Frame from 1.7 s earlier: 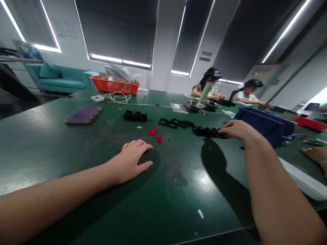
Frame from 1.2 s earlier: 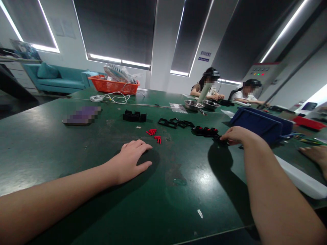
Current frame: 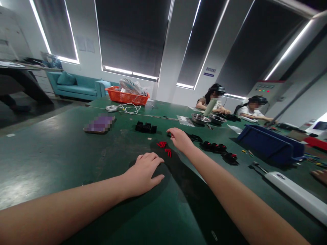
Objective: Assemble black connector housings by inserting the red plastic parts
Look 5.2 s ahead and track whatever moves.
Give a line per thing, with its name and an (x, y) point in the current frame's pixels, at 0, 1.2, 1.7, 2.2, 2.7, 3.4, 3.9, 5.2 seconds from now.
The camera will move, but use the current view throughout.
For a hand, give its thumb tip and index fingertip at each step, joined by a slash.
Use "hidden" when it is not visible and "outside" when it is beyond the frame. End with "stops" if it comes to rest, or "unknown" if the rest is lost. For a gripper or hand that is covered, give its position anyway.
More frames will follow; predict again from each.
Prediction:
black connector housing block: (139, 125) hidden (139, 117) (158, 137) (163, 156) (164, 156) (167, 159) (163, 166)
left hand: (162, 175)/(164, 164) (163, 175)/(163, 162) (163, 174)/(164, 160) (162, 164)/(162, 161) (163, 161)/(163, 154) (163, 162)/(163, 148) (165, 167)/(165, 153) (159, 169)/(161, 169)

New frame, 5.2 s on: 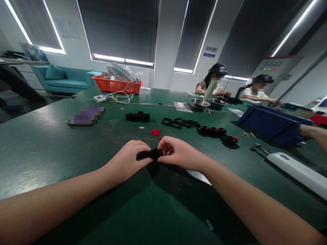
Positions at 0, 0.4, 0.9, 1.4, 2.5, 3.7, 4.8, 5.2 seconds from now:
black rectangular plastic frame: (195, 124) (195, 124) (195, 124) (195, 124) (193, 121) hidden (170, 147) (170, 148)
right hand: (159, 161)/(159, 152) (159, 161)/(159, 152) (158, 161)/(159, 152) (158, 161)/(158, 152) (187, 121)/(188, 118) unknown

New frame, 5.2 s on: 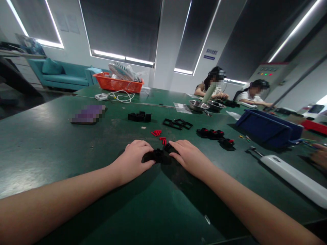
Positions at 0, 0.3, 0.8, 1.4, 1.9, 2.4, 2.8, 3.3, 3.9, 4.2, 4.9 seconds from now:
black rectangular plastic frame: (170, 148) (172, 149) (170, 144) (161, 150) stops
left hand: (152, 160)/(153, 156) (151, 160)/(153, 156) (152, 160)/(153, 156) (154, 160)/(156, 143) (155, 157)/(156, 147) (155, 158)/(156, 147) stops
right hand: (171, 154)/(168, 145) (169, 154)/(168, 142) (172, 151)/(171, 145) (163, 159)/(157, 147) stops

